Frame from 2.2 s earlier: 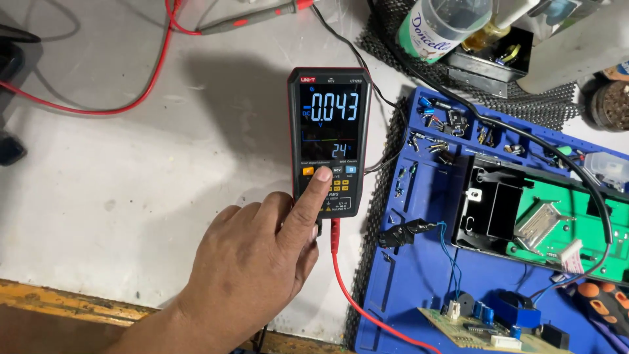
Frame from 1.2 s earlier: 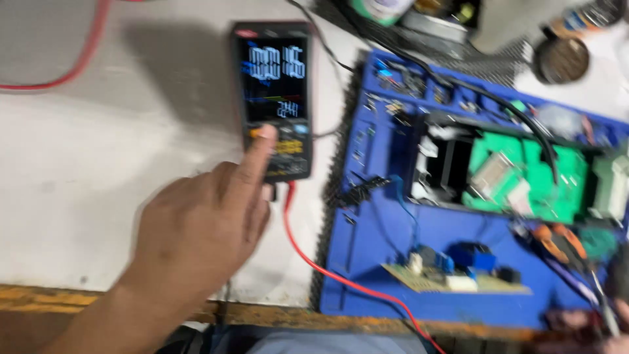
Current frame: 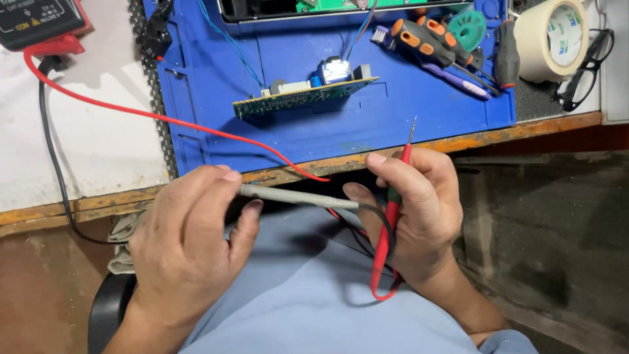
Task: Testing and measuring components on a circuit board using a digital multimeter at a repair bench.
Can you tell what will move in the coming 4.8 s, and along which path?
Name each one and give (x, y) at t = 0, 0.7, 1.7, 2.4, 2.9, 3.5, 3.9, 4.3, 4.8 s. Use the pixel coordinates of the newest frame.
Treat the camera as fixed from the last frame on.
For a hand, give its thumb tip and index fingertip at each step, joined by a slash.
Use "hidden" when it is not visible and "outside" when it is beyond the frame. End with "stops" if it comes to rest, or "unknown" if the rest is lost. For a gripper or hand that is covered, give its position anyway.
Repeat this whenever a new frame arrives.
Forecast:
red multimeter probe: (392, 208) (345, 281) (170, 217) (186, 128) (234, 160) (287, 195) (298, 148) (295, 146) (292, 145)
grey multimeter probe: (280, 195) (380, 271) (451, 161) (424, 96) (413, 95) (407, 83) (407, 81) (406, 82) (415, 113)
green circuit board: (303, 98) (303, 98) (303, 98) (294, 71) (294, 73) (290, 63) (292, 60) (291, 61) (296, 70)
left hand: (236, 202)/(233, 186) (333, 257)/(361, 232) (199, 192)/(200, 172) (202, 118)/(213, 112) (228, 169)/(234, 145) (310, 174)/(303, 157) (320, 131)/(309, 103) (315, 124)/(306, 103) (310, 114)/(304, 103)
right hand: (353, 185)/(377, 162) (375, 294)/(364, 187) (441, 160)/(452, 116) (414, 122)/(422, 72) (394, 110)/(409, 56) (386, 98)/(397, 44) (387, 96)/(401, 41) (385, 95)/(399, 41) (425, 152)/(420, 80)

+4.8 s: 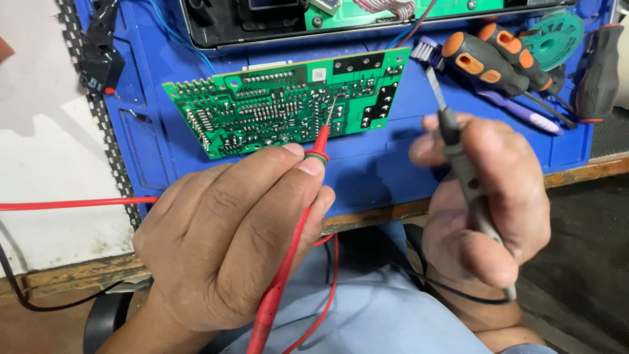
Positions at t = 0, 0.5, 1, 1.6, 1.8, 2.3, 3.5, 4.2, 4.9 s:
red multimeter probe: (295, 239) (297, 242) (298, 247) (284, 302) (288, 310) (261, 306) (276, 266) (263, 233) (274, 250)
grey multimeter probe: (474, 192) (421, 201) (421, 201) (431, 205) (435, 206) (427, 215) (452, 187) (423, 189) (433, 200)
left hand: (320, 188)/(312, 171) (321, 190)/(313, 173) (325, 199)/(317, 174) (313, 246)/(310, 211) (316, 250)/(309, 218) (294, 246)/(287, 212) (302, 201)/(299, 172) (292, 187)/(282, 163) (303, 199)/(290, 172)
right hand: (486, 259)/(486, 136) (398, 208)/(411, 167) (397, 204)/(406, 162) (409, 202)/(416, 159) (413, 198)/(420, 161) (400, 204)/(407, 161) (433, 190)/(439, 145) (398, 188)/(405, 147) (401, 192)/(411, 146)

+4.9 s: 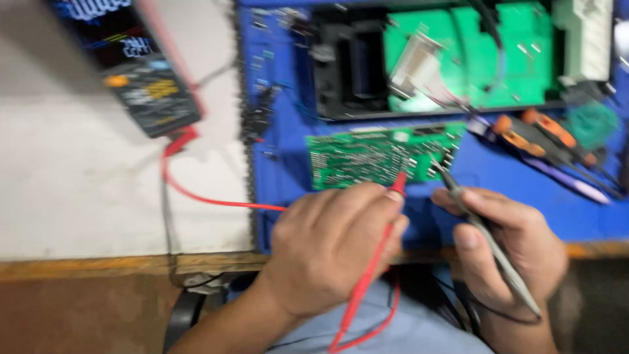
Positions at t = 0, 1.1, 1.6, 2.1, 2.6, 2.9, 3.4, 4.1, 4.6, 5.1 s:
red multimeter probe: (378, 252) (276, 256) (276, 252) (276, 252) (278, 247) (278, 245) (279, 250) (284, 258) (275, 271) (272, 269)
grey multimeter probe: (488, 241) (492, 228) (486, 225) (483, 224) (482, 224) (443, 250) (384, 248) (387, 254) (399, 253) (396, 252)
left hand: (401, 220)/(394, 201) (306, 247)/(295, 219) (309, 234)/(298, 208) (308, 231)/(296, 205) (310, 226)/(296, 201) (309, 225)/(296, 201) (308, 229)/(296, 206) (313, 240)/(302, 213) (306, 244)/(293, 217) (303, 242)/(290, 215)
right hand: (461, 232)/(470, 198) (477, 218)/(492, 190) (473, 220)/(490, 190) (467, 218)/(487, 188) (466, 219)/(487, 188) (428, 247)/(441, 214) (362, 241)/(368, 216) (363, 247)/(368, 220) (378, 241)/(378, 212) (375, 240)/(375, 212)

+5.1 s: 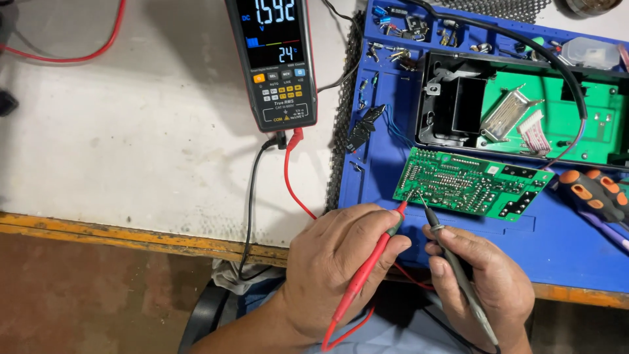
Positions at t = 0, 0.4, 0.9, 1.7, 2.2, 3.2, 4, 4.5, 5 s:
red multimeter probe: (371, 261) (369, 253) (373, 243) (370, 246) (367, 245) (434, 310) (500, 305) (540, 302) (602, 284)
grey multimeter probe: (460, 273) (458, 268) (458, 261) (460, 265) (471, 276) (457, 292) (385, 272) (375, 273) (376, 255)
left hand: (405, 242)/(394, 217) (400, 238)/(390, 213) (403, 234)/(390, 210) (401, 235)/(388, 211) (399, 235)/(386, 210) (469, 347)/(475, 338) (406, 294)/(397, 308) (402, 257)/(398, 242) (405, 230)/(397, 218)
right hand: (439, 259)/(442, 233) (437, 256)/(442, 235) (439, 252)/(446, 230) (440, 257)/(447, 235) (448, 265)/(453, 248) (431, 323)/(417, 275) outside outside/(533, 283) (618, 300)/(604, 252)

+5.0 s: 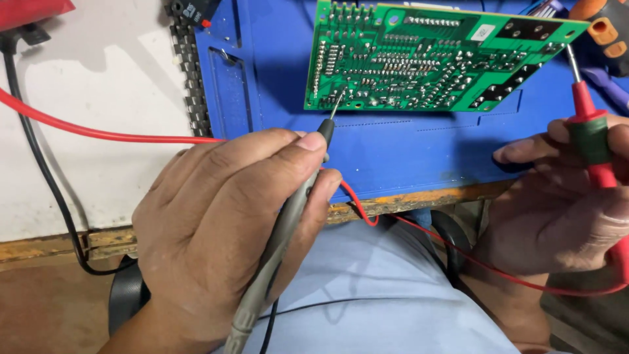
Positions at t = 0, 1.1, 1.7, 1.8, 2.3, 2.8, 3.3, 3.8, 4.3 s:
red multimeter probe: (602, 175) (602, 177) (481, 222) (479, 219) (482, 216) (468, 204) (462, 205) (481, 224) (474, 215)
grey multimeter probe: (282, 231) (277, 224) (270, 223) (272, 219) (272, 219) (276, 236) (269, 238) (261, 224) (261, 216)
left hand: (329, 169)/(311, 152) (323, 153)/(309, 137) (317, 163)/(301, 138) (318, 165)/(301, 138) (323, 161)/(305, 136) (336, 169)/(315, 148) (327, 174)/(306, 150) (318, 164)/(302, 138) (314, 153)/(298, 128)
right hand: (628, 198)/(610, 126) outside/(618, 134) (442, 195)/(476, 175) (441, 193)/(472, 173) (446, 189)/(475, 171) (438, 181)/(458, 157) (431, 179)/(453, 157) (445, 189)/(469, 172) (436, 182)/(456, 164)

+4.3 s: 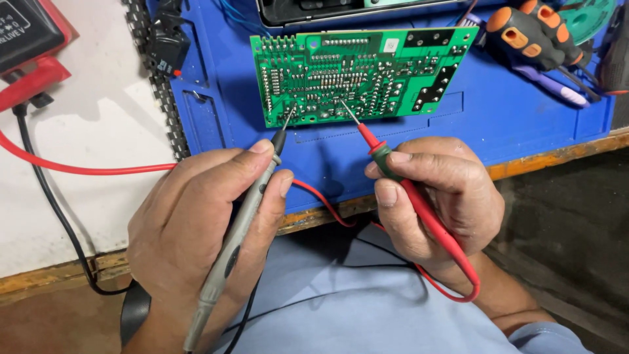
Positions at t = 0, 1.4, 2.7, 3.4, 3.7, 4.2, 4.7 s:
red multimeter probe: (421, 204) (402, 204) (410, 199) (417, 208) stops
grey multimeter probe: (240, 226) (213, 248) (235, 246) stops
left hand: (280, 169)/(261, 150) (261, 184)/(241, 159) (280, 185)/(255, 160) (275, 190)/(254, 168) stops
right hand: (387, 180)/(399, 163) (372, 181)/(385, 163) (387, 184)/(398, 156) (383, 180)/(397, 169) stops

